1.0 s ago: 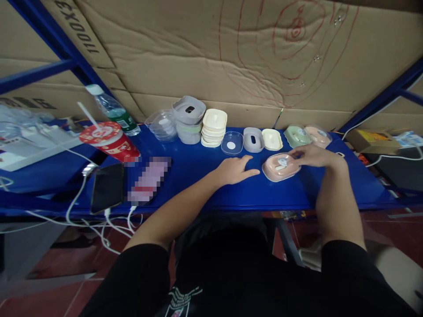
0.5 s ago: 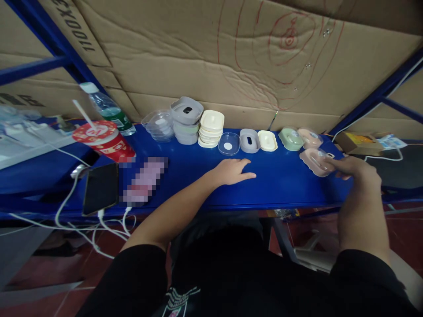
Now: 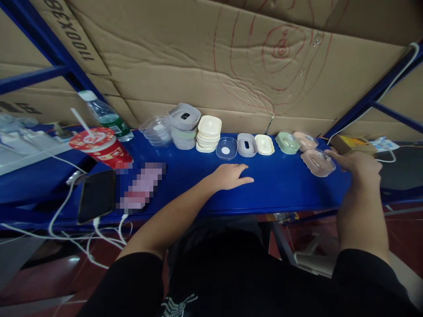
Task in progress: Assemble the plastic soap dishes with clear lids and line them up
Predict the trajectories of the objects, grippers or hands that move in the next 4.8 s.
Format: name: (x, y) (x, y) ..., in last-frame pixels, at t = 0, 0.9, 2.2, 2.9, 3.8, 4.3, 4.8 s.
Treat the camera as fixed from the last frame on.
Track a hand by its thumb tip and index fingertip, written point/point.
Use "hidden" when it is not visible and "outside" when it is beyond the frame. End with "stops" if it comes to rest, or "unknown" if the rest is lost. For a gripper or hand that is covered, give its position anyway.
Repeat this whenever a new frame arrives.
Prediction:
cream soap dish base: (264, 144) (264, 144) (246, 159) (240, 180) (240, 180) (240, 180) hidden
gray slotted soap tray: (247, 144) (247, 144) (247, 144) (248, 137) (240, 174) (240, 172) (244, 165)
clear plastic lid: (226, 148) (226, 148) (226, 148) (226, 148) (226, 148) (229, 149) (239, 143)
left hand: (254, 180)/(247, 168) (246, 174)/(242, 163) (242, 175)/(244, 145) (246, 169)/(241, 138) (237, 196)/(241, 164) (222, 160)/(227, 159) (230, 147)/(227, 138)
right hand: (324, 151)/(340, 163) (274, 141)/(276, 135) (256, 144)/(255, 151) (264, 137)/(264, 144) (245, 174)/(257, 176) (245, 167)/(258, 171) (250, 156)/(260, 163)

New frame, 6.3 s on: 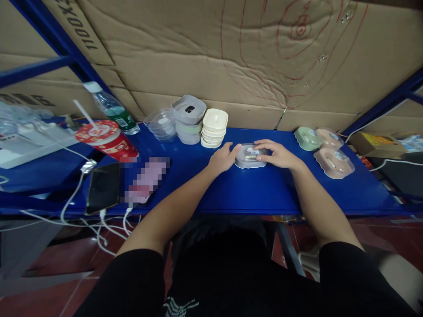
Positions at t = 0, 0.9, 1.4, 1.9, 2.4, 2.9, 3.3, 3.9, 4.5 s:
gray slotted soap tray: (251, 158) (291, 136) (295, 138) stops
clear plastic lid: (251, 154) (291, 133) (295, 136) stops
cream soap dish base: (215, 119) (216, 119) (217, 122) (252, 142) (242, 155) (241, 158) (241, 162) (241, 162) hidden
gray slotted soap tray: (189, 109) (189, 109) (189, 109) (189, 109) (189, 108) (195, 96) (246, 133) (244, 154) (242, 156)
left hand: (240, 144)/(233, 145) (218, 136)/(214, 127) (216, 136)/(216, 131) (239, 146)/(235, 145) (198, 123)/(186, 111) (201, 124)/(193, 115) (233, 144)/(226, 135) (231, 147)/(228, 154) (169, 126)/(167, 115)
right hand: (256, 157)/(253, 148) (273, 145)/(280, 137) (267, 145)/(274, 134) (261, 142)/(260, 133) (255, 155)/(254, 142) (253, 154)/(253, 143) (260, 140)/(272, 119) (252, 149)/(261, 161) (252, 149)/(261, 161)

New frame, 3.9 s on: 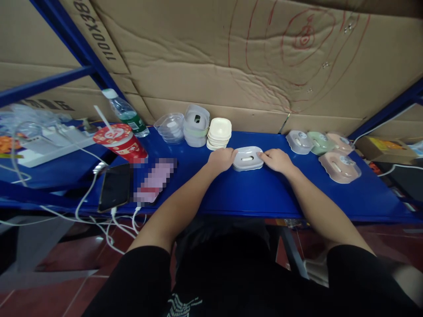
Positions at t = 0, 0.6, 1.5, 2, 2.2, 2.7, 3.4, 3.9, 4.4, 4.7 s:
gray slotted soap tray: (248, 158) (246, 160) (248, 161) (248, 161) (248, 161) (248, 160) (256, 152) (272, 143) (280, 141) (283, 143)
clear plastic lid: (171, 124) (171, 125) (219, 140) (248, 148) (249, 152) (248, 157) (256, 150) (272, 140) (280, 138) (283, 141)
cream soap dish base: (220, 128) (220, 128) (220, 128) (220, 128) (220, 128) (220, 128) (220, 128) (220, 129) (222, 126) (252, 149)
left hand: (236, 151)/(232, 157) (177, 130)/(175, 120) unknown
right hand: (255, 153)/(264, 165) (256, 153)/(265, 165) (262, 145)/(266, 156) (259, 145)/(265, 156) (259, 146)/(265, 160) (258, 151)/(267, 165) (261, 156)/(258, 149) (268, 151)/(270, 141) (264, 149)/(270, 134) (260, 155)/(258, 139)

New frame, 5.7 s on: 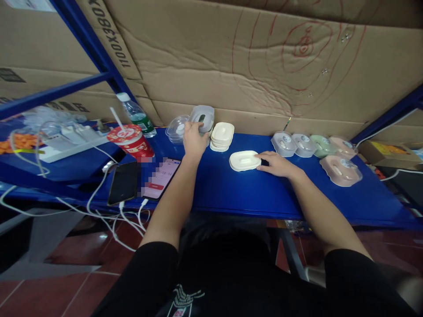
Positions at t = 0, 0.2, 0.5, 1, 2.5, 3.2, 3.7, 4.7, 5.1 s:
gray slotted soap tray: (202, 118) (198, 115) (223, 108) (251, 154) (246, 161) stops
clear plastic lid: (177, 128) (177, 128) (177, 128) (177, 128) (199, 110) (248, 155) stops
left hand: (206, 134)/(204, 126) (203, 130)/(198, 122) (217, 131)/(212, 118) (238, 150)/(235, 147) (217, 123)/(214, 118) (237, 144)/(236, 154) (242, 149)/(239, 158) (245, 152)/(239, 156) (241, 150)/(239, 158)
right hand: (257, 168)/(251, 157) (256, 168)/(251, 158) (258, 159)/(259, 138) (262, 143)/(260, 153) (258, 147)/(259, 143) (254, 150)/(257, 149) (251, 171)/(252, 141) (258, 163)/(255, 143) (256, 156)/(252, 145)

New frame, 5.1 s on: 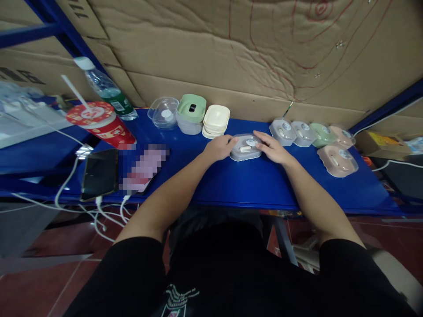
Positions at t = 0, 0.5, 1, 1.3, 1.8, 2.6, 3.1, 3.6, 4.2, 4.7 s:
gray slotted soap tray: (245, 149) (245, 149) (245, 149) (245, 149) (244, 148) (252, 131) (262, 129) stops
clear plastic lid: (245, 145) (245, 145) (245, 145) (245, 145) (244, 144) (252, 129) (262, 126) stops
cream soap dish base: (217, 117) (217, 117) (217, 117) (217, 117) (217, 117) (217, 117) (219, 118) (250, 133) (241, 162) (241, 162)
green slotted soap tray: (192, 107) (192, 107) (192, 107) (192, 107) (192, 107) (192, 107) (192, 107) (192, 107) (191, 106) (210, 91)
left hand: (238, 138)/(235, 147) (238, 138)/(235, 147) (238, 139)/(234, 148) (238, 139)/(234, 150) (236, 137)/(232, 145) (230, 134)/(225, 122) (219, 130)/(218, 126) (237, 135)/(236, 132) (202, 120)/(200, 115) (211, 112)/(208, 107)
right hand: (254, 146)/(249, 132) (251, 153)/(249, 134) (250, 153)/(248, 133) (250, 154)/(247, 133) (249, 161)/(247, 131) (251, 145)/(251, 133) (257, 139)/(259, 131) (260, 137)/(262, 123) (249, 147)/(248, 141) (255, 141)/(257, 125)

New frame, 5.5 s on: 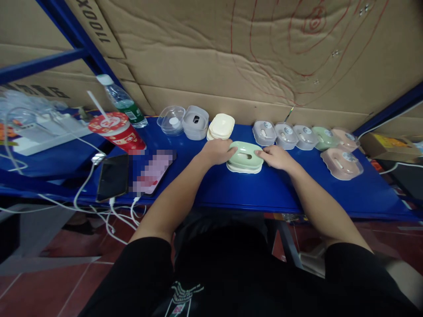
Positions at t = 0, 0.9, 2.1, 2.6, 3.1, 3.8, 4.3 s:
green slotted soap tray: (246, 156) (244, 158) (245, 160) (245, 160) (245, 159) (296, 160) (296, 160)
clear plastic lid: (172, 119) (170, 117) (245, 149) (245, 155) (245, 155) (296, 157) (296, 157)
left hand: (236, 148)/(230, 149) (181, 124)/(179, 122) (237, 137)/(235, 148) (239, 146)/(240, 149) (240, 146)/(240, 147) (249, 147)/(249, 140) (242, 148)/(241, 141)
right hand: (253, 150)/(266, 161) (252, 152)/(264, 162) (254, 148)/(265, 161) (252, 151)/(264, 162) (253, 154)/(263, 151) (257, 142)/(255, 139) (276, 132)/(277, 134)

